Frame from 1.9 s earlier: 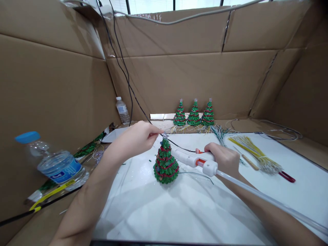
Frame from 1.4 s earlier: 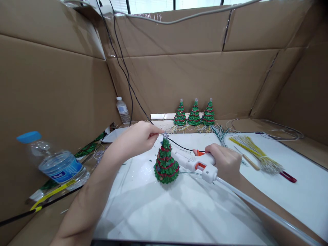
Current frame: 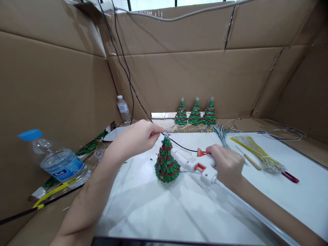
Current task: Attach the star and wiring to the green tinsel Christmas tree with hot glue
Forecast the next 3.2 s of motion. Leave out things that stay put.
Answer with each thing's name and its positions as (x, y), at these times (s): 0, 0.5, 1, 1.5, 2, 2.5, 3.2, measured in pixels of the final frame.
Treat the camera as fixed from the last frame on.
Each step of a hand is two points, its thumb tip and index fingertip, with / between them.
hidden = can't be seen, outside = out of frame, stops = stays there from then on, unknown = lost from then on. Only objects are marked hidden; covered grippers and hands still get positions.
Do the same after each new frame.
white hot glue gun with orange trigger: (200, 165) (200, 165) (200, 165) (202, 165) (203, 163) (204, 160) (217, 135)
left hand: (159, 135)/(166, 135) (159, 135)/(166, 133) (159, 135)/(166, 133) (159, 134)/(166, 134) (159, 135)/(166, 133) (161, 136)/(165, 134) (164, 143)/(161, 137)
right hand: (206, 150)/(208, 156) (207, 151)/(207, 156) (205, 152)/(208, 157) (203, 151)/(209, 156) (205, 150)/(210, 155) (207, 149)/(212, 154) (215, 137)/(226, 142)

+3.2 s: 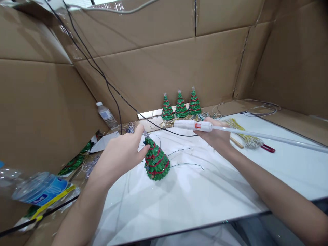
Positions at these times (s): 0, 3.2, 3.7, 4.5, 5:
white hot glue gun with orange trigger: (197, 126) hidden (199, 122) (206, 122) (207, 147)

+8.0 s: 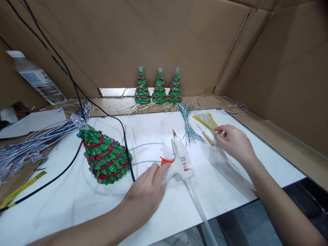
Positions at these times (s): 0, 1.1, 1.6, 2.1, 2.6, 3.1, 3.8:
white hot glue gun with orange trigger: (178, 162) (178, 162) (177, 160) (175, 155) stops
red-handled thread snips: (223, 134) (245, 142) (226, 127) (196, 134) (201, 140) (200, 147) (199, 148)
right hand: (217, 135)/(214, 133) (240, 147)/(247, 152) (226, 130)/(216, 130) (191, 138)/(186, 135) (193, 144)/(195, 143) (194, 150)/(196, 149) (193, 153)/(197, 150)

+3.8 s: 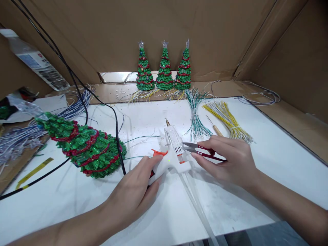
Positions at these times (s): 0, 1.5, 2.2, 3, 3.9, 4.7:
white hot glue gun with orange trigger: (174, 154) (177, 158) stops
red-handled thread snips: (204, 151) (197, 128) (192, 128) (192, 126) (195, 126) (195, 125)
right hand: (196, 154)/(201, 152) (190, 132)/(198, 137) (183, 130)/(193, 136) (184, 129)/(191, 133) stops

